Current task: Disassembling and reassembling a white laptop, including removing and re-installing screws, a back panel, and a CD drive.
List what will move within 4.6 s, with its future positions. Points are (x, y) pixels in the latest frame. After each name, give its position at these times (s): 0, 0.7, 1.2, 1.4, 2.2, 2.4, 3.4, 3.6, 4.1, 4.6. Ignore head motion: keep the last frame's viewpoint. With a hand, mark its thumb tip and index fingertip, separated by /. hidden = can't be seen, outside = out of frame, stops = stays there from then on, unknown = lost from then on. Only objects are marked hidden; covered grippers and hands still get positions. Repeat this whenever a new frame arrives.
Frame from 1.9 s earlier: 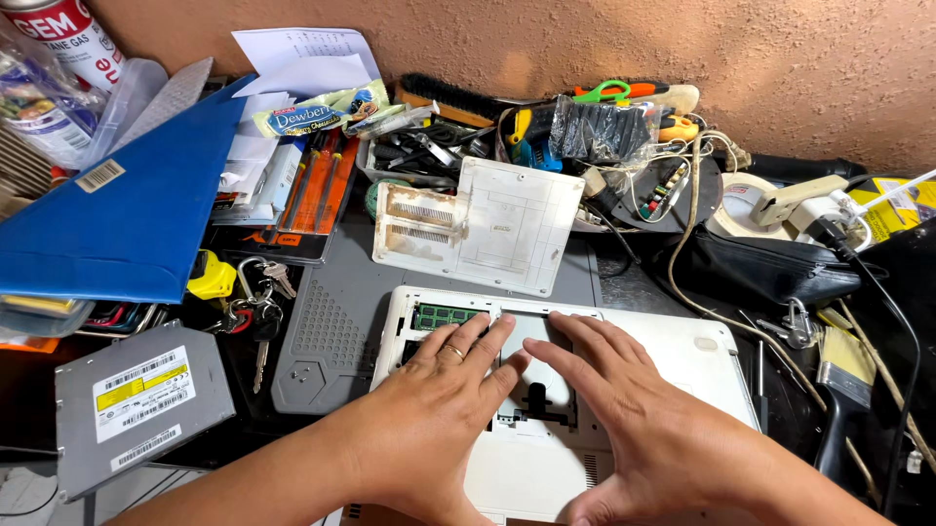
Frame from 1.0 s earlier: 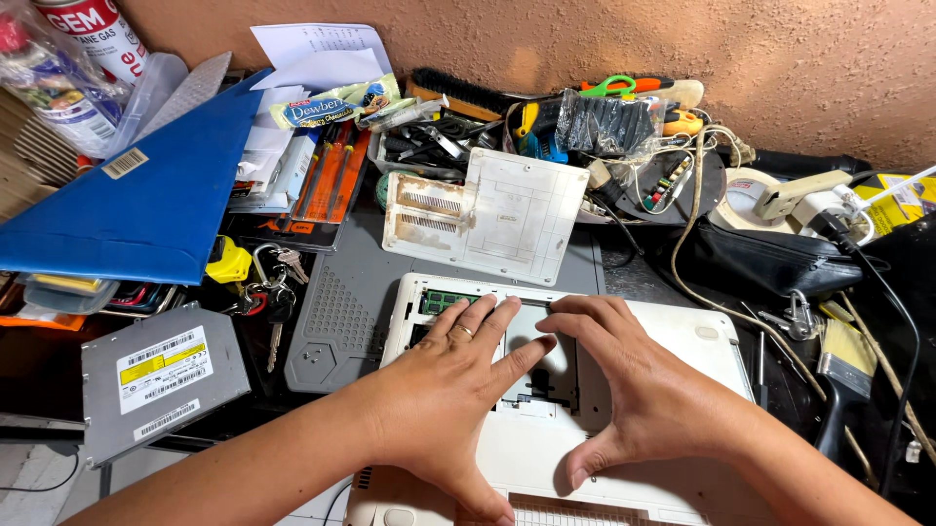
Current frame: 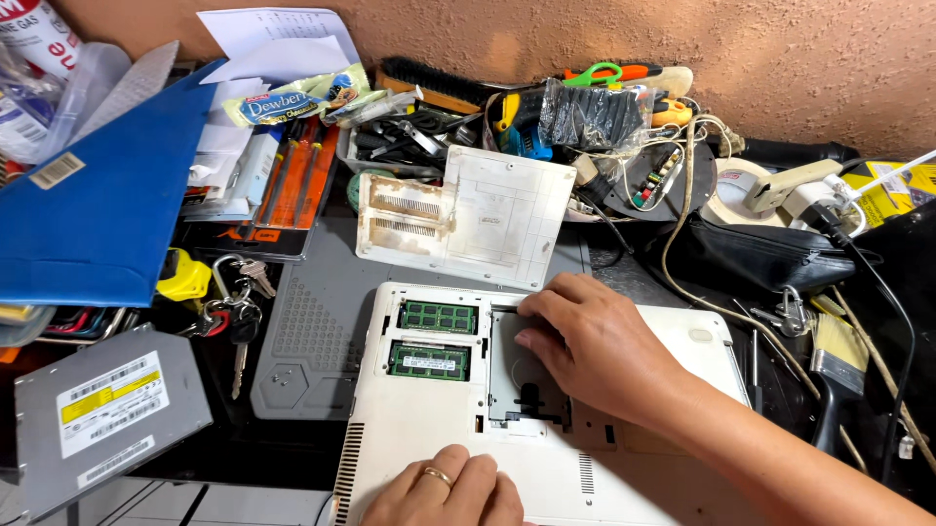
black-handled precision screwdriver: (756, 387) (756, 387) (756, 387) (756, 387) (756, 387) (785, 382) (793, 388) (728, 403) (718, 481) (710, 517)
left hand: (524, 495)/(492, 494) (564, 514)/(488, 487) (473, 520)/(484, 489) (253, 406)/(276, 380) (258, 380)/(258, 362) (260, 379)/(258, 376) (443, 388)/(432, 395) (483, 381)/(474, 403) (517, 400)/(509, 411) (516, 393)/(510, 403)
right hand: (524, 335)/(524, 311) (541, 322)/(522, 316) (580, 351)/(541, 312) (708, 343)/(685, 301) (831, 437)/(816, 411) (773, 413)/(750, 394) (750, 372)/(695, 351) (631, 396)/(629, 378) (615, 438)/(616, 421) (599, 450)/(610, 440)

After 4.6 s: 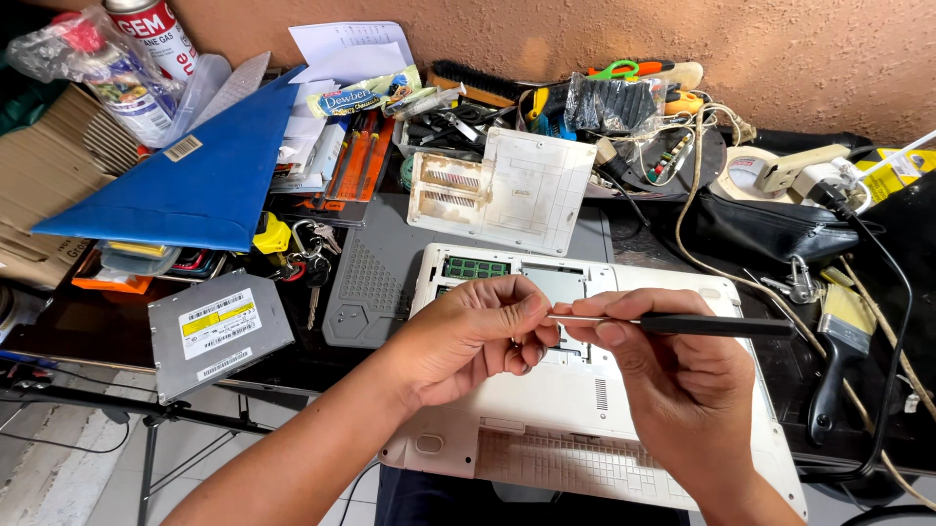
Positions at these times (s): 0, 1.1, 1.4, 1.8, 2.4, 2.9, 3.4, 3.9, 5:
black-handled precision screwdriver: (673, 323) (657, 310) (665, 297) (578, 297) (576, 297) (566, 292) (535, 280) (531, 268) (501, 304)
tiny screw: (548, 317) (541, 298) (547, 304) (516, 341) (527, 349) hidden hidden hidden hidden
left hand: (544, 305)/(539, 317) (534, 274)/(561, 310) (518, 275)/(540, 307) (460, 321)/(462, 325) (418, 292)/(421, 297) (431, 301)/(432, 301) (548, 335)/(544, 285) (532, 309)/(554, 256) (314, 286)/(341, 286)
right hand: (606, 332)/(614, 320) (595, 315)/(598, 300) (611, 310)/(611, 300) (558, 335)/(546, 330) (566, 360)/(549, 345) (549, 347)/(544, 346) (540, 345)/(562, 353) (567, 293)/(539, 250) (549, 311)/(529, 272)

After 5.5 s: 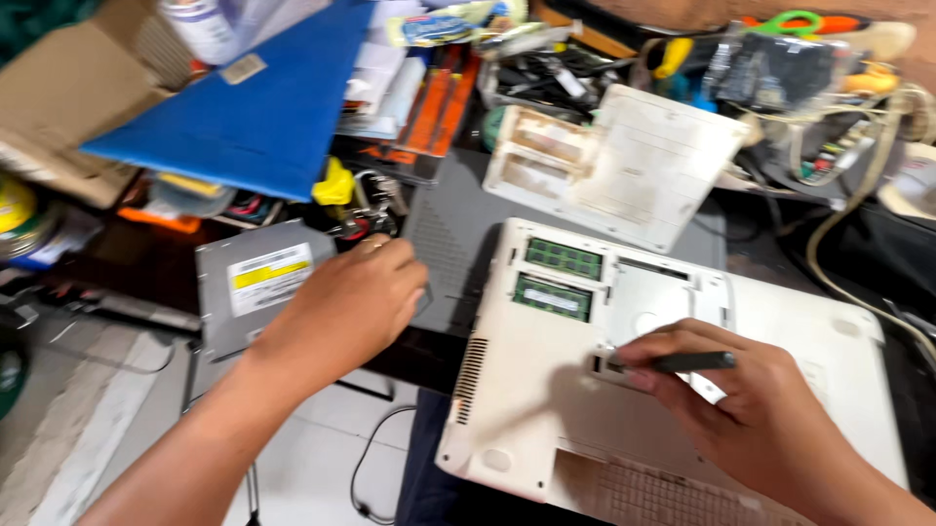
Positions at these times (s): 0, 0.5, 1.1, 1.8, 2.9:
black-handled precision screwdriver: (676, 362) (935, 386) outside outside (778, 388)
tiny screw: hidden hidden (794, 379) (788, 380) (697, 382)
left hand: (413, 296)/(403, 296) (690, 363)/(667, 335) (800, 371)/(771, 349) (790, 379)/(762, 355) (653, 342)/(647, 338)
right hand: (641, 378)/(621, 361) (807, 383)/(811, 368) (906, 415)/(926, 400) (849, 404)/(858, 387) (730, 398)/(718, 383)

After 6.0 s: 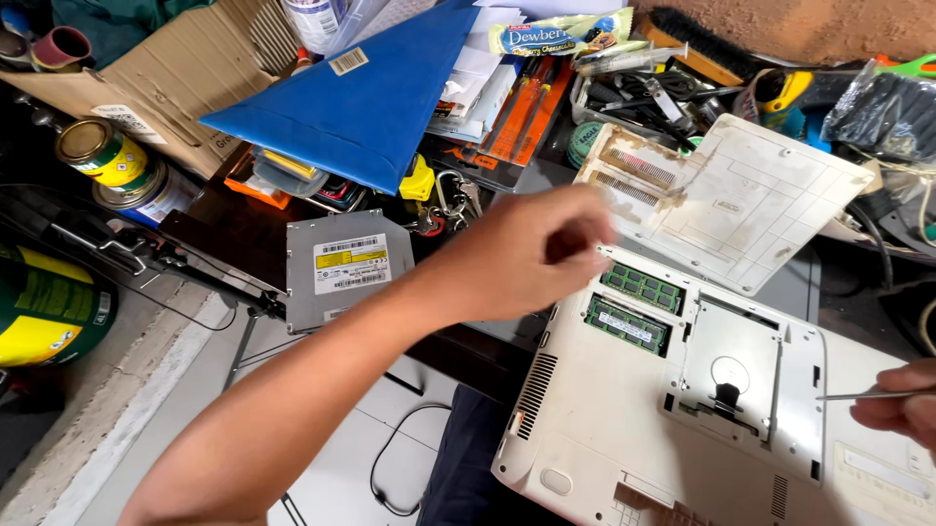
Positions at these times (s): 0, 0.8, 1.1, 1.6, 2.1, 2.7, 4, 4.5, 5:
black-handled precision screwdriver: (910, 393) outside outside outside outside (916, 312) (883, 306) (902, 284) (899, 275)
tiny screw: hidden hidden (876, 380) (868, 369) (901, 368) (802, 338) hidden hidden hidden
left hand: (599, 263)/(601, 250) (857, 375)/(857, 358) (864, 390)/(867, 362) (864, 371)/(860, 345) (886, 369)/(887, 343) (738, 345)/(737, 326) (893, 342)/(906, 310) (873, 334)/(900, 281) (814, 309)/(884, 227)
right hand: (918, 401)/(884, 375) outside outside outside outside (846, 336)/(852, 323) (833, 344)/(846, 313) (913, 301)/(931, 249) (903, 296)/(930, 234)

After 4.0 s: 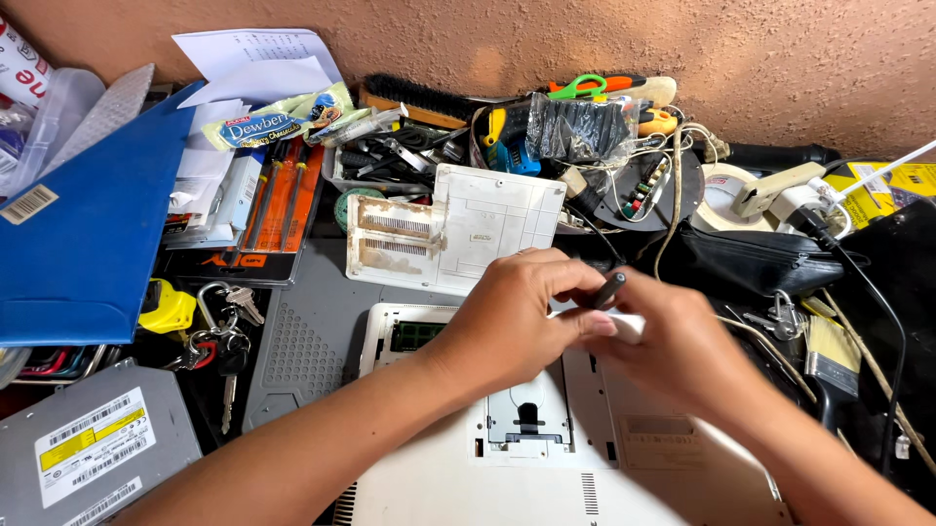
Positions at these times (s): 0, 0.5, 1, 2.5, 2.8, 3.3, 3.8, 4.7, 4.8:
black-handled precision screwdriver: (603, 294) (593, 280) (590, 273) (635, 285) (627, 287) (614, 284) (630, 309) (624, 318) (622, 313)
left hand: (611, 325)/(609, 296) (599, 323)/(599, 273) (555, 316)/(577, 231) (219, 417)/(258, 396) (418, 341)/(415, 335) (491, 342)/(486, 317) (492, 348)/(489, 320) (489, 320)/(494, 309) (481, 304)/(493, 315)
right hand: (590, 333)/(589, 303) (597, 296)/(589, 252) (590, 294)/(583, 241) (640, 288)/(628, 264) (579, 330)/(591, 298) (555, 323)/(574, 301) (550, 343)/(571, 325) (547, 346)/(564, 328) (545, 345)/(561, 320)

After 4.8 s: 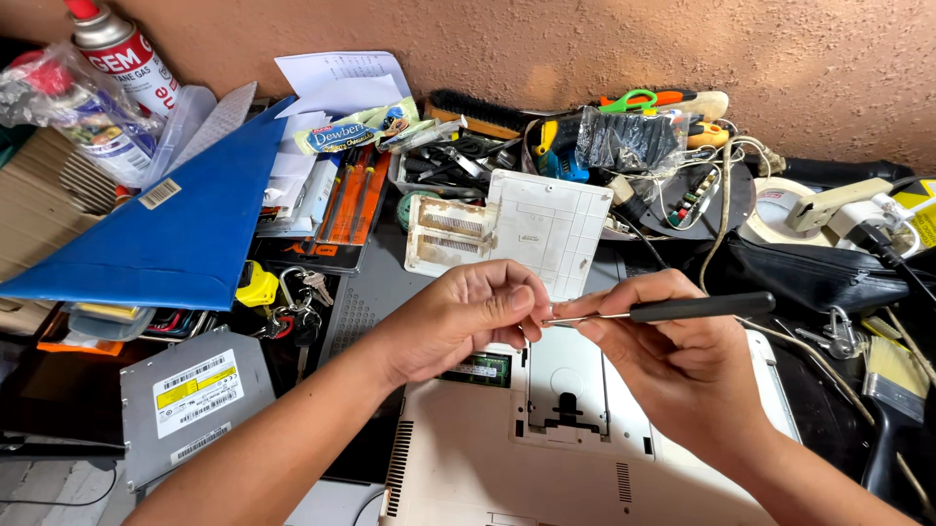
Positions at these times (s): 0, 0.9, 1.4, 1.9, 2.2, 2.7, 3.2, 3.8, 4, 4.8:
black-handled precision screwdriver: (663, 310) (567, 286) (555, 291) (552, 268) (542, 289) (542, 279) (535, 279) (707, 227) (880, 322) hidden
left hand: (529, 296)/(539, 309) (501, 290)/(502, 293) (499, 279)/(508, 269) (542, 288)/(555, 279) (548, 307)/(558, 246) (537, 299)/(551, 264) (543, 299)/(551, 237) (527, 317)/(537, 258) (532, 329)/(541, 313) (469, 249)/(476, 239)
right hand: (588, 336)/(604, 314) (543, 314)/(536, 310) (536, 318)/(535, 313) (549, 324)/(573, 293) (551, 272)/(529, 256) (537, 283)/(516, 239) (533, 286)/(511, 245) (692, 224)/(703, 191) (909, 354)/(912, 333) (750, 350)/(734, 331)

